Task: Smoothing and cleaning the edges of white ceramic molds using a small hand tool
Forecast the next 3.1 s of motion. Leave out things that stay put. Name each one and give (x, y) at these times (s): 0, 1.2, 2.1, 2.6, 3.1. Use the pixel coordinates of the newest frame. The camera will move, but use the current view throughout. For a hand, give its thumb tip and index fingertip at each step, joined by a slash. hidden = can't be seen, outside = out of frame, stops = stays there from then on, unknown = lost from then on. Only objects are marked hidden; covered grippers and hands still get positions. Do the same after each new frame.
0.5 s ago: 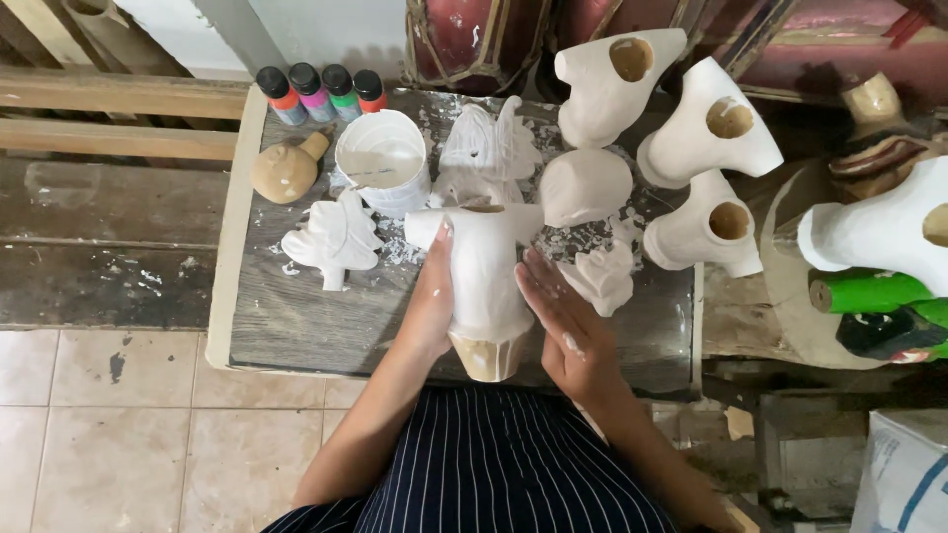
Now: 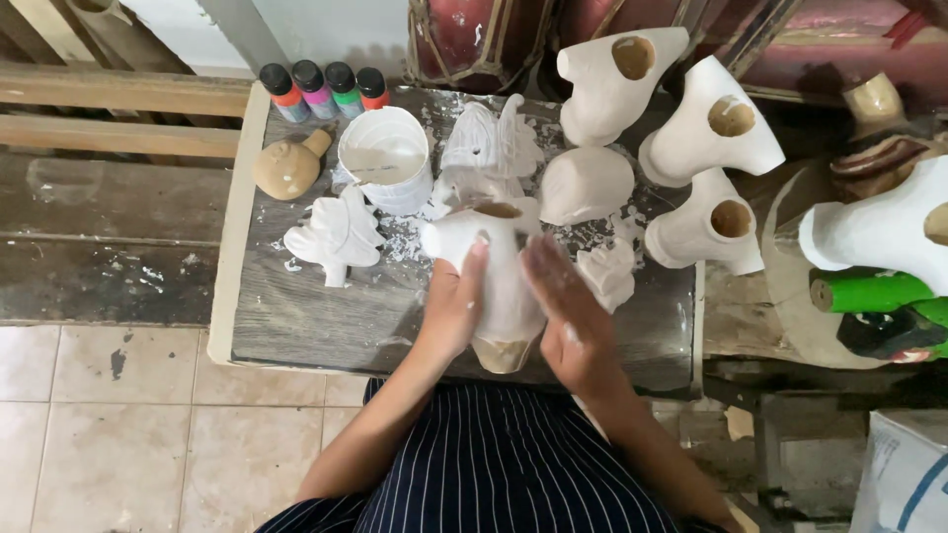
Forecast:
white puppet torso with bare wooden base: (498, 281) (481, 270) (484, 283) (477, 274) (501, 279)
left hand: (492, 219)/(490, 225) (497, 269)/(447, 224) (460, 259)/(481, 252) (430, 212)/(453, 199) (446, 235)/(455, 243)
right hand: (549, 297)/(519, 267) (554, 286)/(528, 247) (569, 289)/(537, 251) (550, 302)/(513, 279) (568, 288)/(537, 257)

